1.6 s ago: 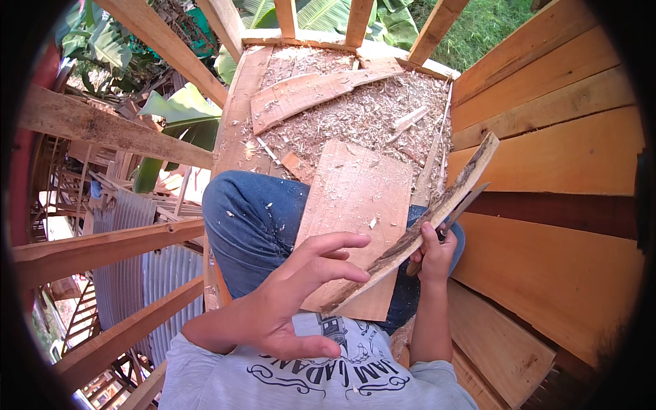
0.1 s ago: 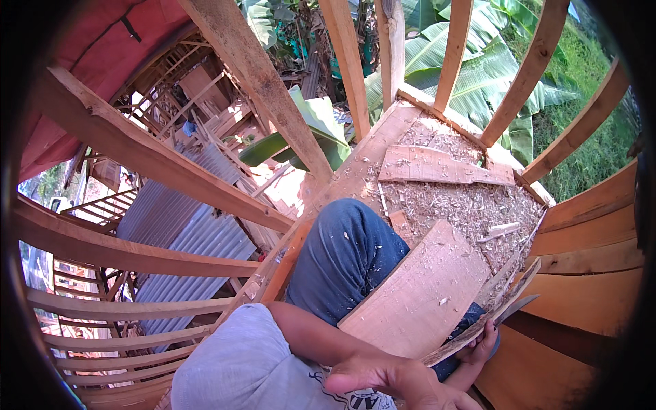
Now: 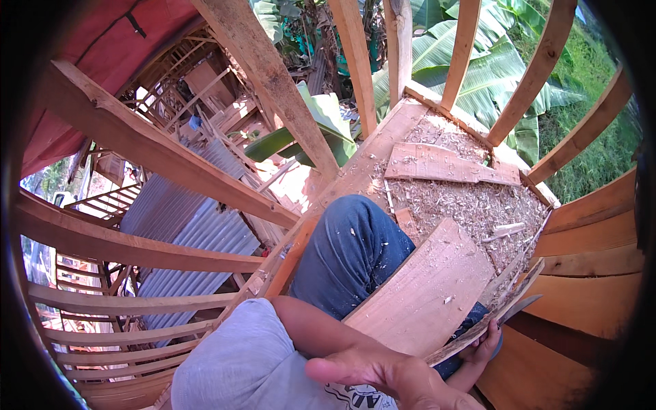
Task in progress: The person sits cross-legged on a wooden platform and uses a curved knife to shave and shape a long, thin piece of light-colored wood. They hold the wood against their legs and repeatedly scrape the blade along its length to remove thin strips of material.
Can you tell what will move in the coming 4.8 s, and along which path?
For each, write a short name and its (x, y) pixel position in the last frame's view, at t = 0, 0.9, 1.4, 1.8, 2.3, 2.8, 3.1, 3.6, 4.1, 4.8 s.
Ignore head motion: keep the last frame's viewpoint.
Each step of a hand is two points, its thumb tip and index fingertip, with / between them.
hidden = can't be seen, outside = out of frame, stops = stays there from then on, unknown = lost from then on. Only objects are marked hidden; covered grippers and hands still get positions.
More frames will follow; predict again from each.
long thin wooden stick with bark: (484, 324) (488, 325) (472, 333) (467, 332) (473, 332) (469, 334) (472, 344) (480, 313) (476, 299) (474, 297)
curved knife: (508, 314) (508, 318) (507, 314) (500, 314) (507, 314) (506, 313) (509, 321) (506, 322) (426, 329) (423, 337)
left hand: (312, 383)/outside outside (463, 407)/(503, 364) (452, 397)/(478, 361) (451, 389)/(479, 355) (438, 384)/(472, 348) (457, 395)/(492, 359) (410, 334)/(414, 311) (415, 333)/(414, 323) (408, 341)/(405, 335)
right hand: (494, 318)/(486, 319) (495, 321)/(486, 320) (490, 318)/(481, 320) (490, 315)/(480, 314) (492, 316)/(487, 322) (494, 317)/(482, 316) (498, 326)/(485, 323) (474, 308)/(471, 313) (418, 336)/(427, 349) (411, 341)/(439, 359)

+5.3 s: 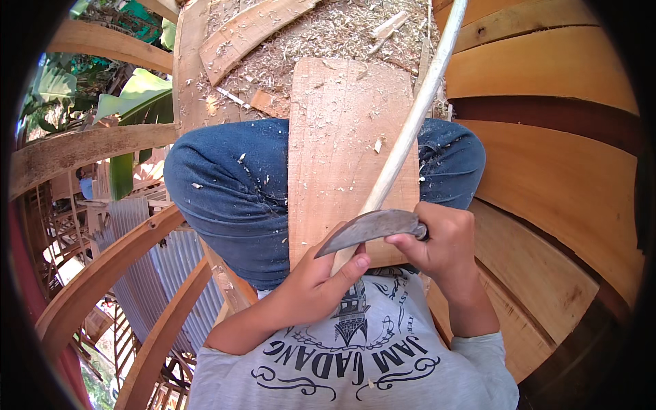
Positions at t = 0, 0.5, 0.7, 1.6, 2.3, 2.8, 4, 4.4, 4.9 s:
long thin wooden stick with bark: (408, 135) (435, 161) (427, 129) (404, 121) (432, 176) (372, 93) (368, 94) (378, 101) (357, 88)
curved knife: (384, 223) (508, 116) (399, 205) (420, 151) (329, 200) (338, 192) (371, 125) (359, 156) (436, 82)
left hand: (368, 259)/(364, 255) (362, 280)/(354, 269) (360, 260)/(346, 238) (307, 245)/(292, 224) (294, 258)/(283, 237) (281, 239)/(277, 222) (286, 233)/(281, 218) (284, 235)/(280, 220) (272, 241)/(275, 225)
right hand: (378, 240)/(424, 232) (493, 125)/(494, 157) (394, 221)/(437, 216) (414, 167)/(433, 177) (357, 182)/(381, 176) (343, 197)/(374, 187) (364, 146)/(392, 148) (345, 176)/(371, 168) (428, 103)/(416, 139)

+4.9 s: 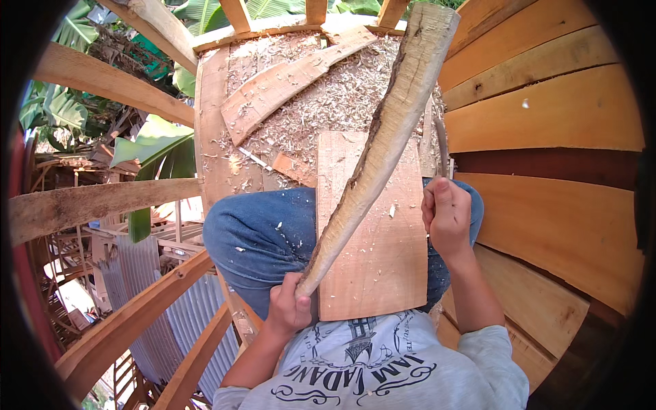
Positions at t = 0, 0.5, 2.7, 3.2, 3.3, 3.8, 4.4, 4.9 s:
long thin wooden stick with bark: (377, 162) (379, 160) (377, 159) (392, 166) (374, 156) (380, 158) (368, 152) (367, 151)
curved knife: (444, 159) (363, 250) (345, 249) (350, 264) (391, 185) (393, 186) (379, 175) (384, 172)
right hand: (437, 179)/(427, 207) (375, 254)/(395, 242) (354, 255)/(380, 243) (366, 255)/(391, 245) (381, 221)/(404, 221) (380, 220)/(400, 219) (377, 209)/(384, 205) (385, 197)/(405, 198)

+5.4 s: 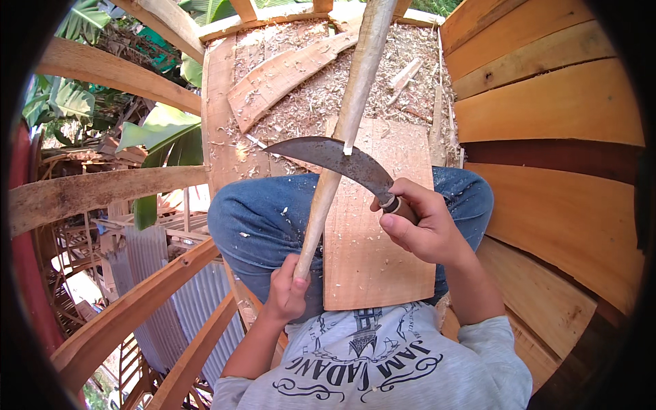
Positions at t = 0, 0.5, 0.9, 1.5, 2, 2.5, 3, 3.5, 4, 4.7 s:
long thin wooden stick with bark: (345, 135) (353, 137) (358, 138) (364, 141) (362, 138) (363, 132) (374, 133) (381, 145) (372, 142) (380, 143)
curved knife: (357, 167) (350, 199) (373, 189) (341, 255) (387, 172) (407, 161) (393, 167) (440, 131) (424, 182) (393, 208)
right hand: (380, 225)/(378, 207) (370, 240)/(378, 225) (393, 233)/(393, 230) (376, 264)/(376, 248) (403, 229)/(404, 217) (409, 203)/(423, 191) (399, 228)/(398, 216) (423, 208)/(412, 207) (409, 227)/(418, 226) (391, 219)/(432, 207)

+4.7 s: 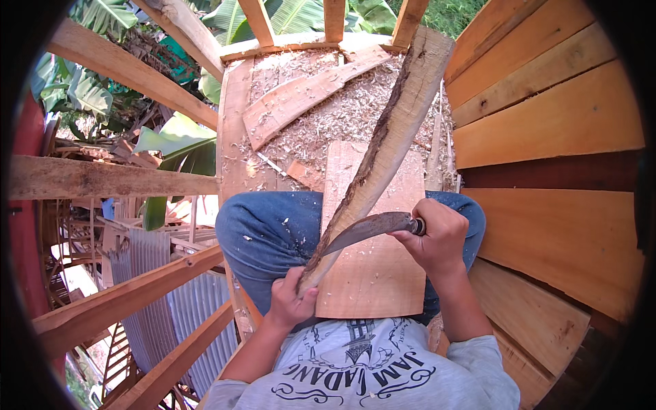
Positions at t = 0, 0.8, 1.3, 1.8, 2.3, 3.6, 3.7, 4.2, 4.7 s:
long thin wooden stick with bark: (377, 166) (382, 165) (380, 165) (377, 162) (376, 161) (373, 162) (365, 164) (360, 165) (355, 164)
curved knife: (383, 223) (395, 201) (410, 209) (392, 188) (359, 221) (354, 224) (382, 153) (376, 153) (372, 151)
right hand: (381, 233)/(421, 224) (388, 204)/(433, 199) (410, 218)/(440, 220) (378, 212)/(415, 207) (371, 212)/(405, 206) (366, 204)/(394, 201) (371, 194)/(399, 194) (375, 183)/(402, 185) (366, 189)/(392, 191)

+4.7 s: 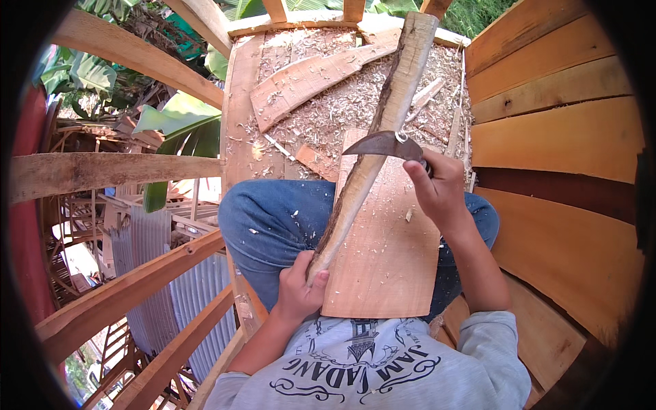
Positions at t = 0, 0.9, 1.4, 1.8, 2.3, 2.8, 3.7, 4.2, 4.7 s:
long thin wooden stick with bark: (372, 156) (375, 155) (376, 152) (382, 153) (395, 157) (395, 157) (394, 155) (381, 149) (394, 155)
curved knife: (395, 146) (389, 171) (400, 155) (397, 171) (409, 187) (415, 178) (410, 169) (387, 202) (421, 167)
left hand: (327, 270)/(319, 256) (327, 272)/(320, 257) (325, 273)/(317, 259) (321, 276)/(317, 266) stops
right hand: (385, 187)/(411, 190) (375, 219)/(400, 214) (401, 178)/(421, 175) (416, 214)/(419, 202) (418, 214)/(431, 194) (424, 235)/(419, 219) (414, 221)/(422, 203) (396, 237)/(405, 215) (426, 223)/(429, 205)

